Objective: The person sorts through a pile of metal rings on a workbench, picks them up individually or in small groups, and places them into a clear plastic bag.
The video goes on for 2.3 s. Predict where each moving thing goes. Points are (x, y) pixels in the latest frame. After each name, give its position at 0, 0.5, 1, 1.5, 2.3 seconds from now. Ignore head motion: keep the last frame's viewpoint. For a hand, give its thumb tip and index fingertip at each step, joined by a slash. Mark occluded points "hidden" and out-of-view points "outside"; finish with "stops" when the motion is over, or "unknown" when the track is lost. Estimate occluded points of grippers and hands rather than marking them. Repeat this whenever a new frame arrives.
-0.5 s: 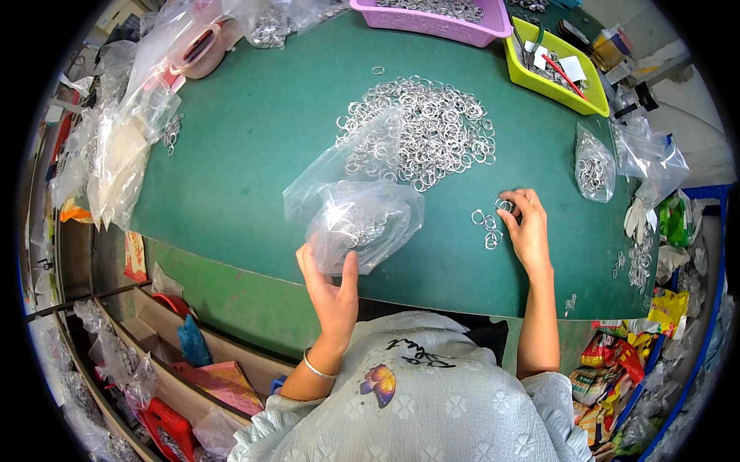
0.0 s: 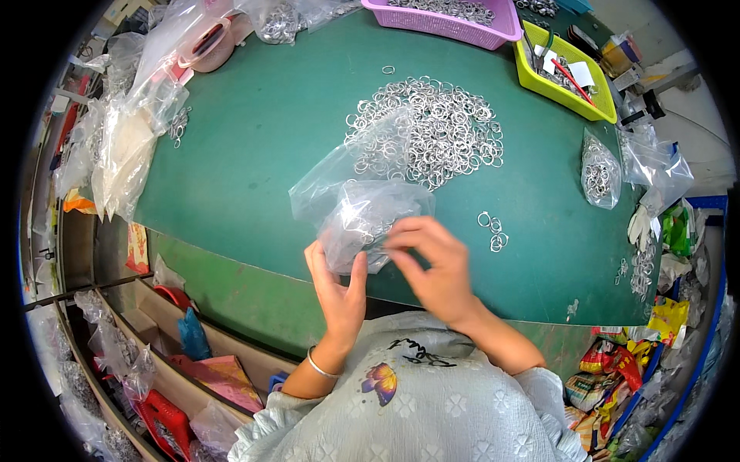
right hand: (395, 255)/(395, 244) (495, 232)/(500, 220) (421, 256)/(420, 251) (505, 247)/(506, 239) (483, 229)/(485, 212)

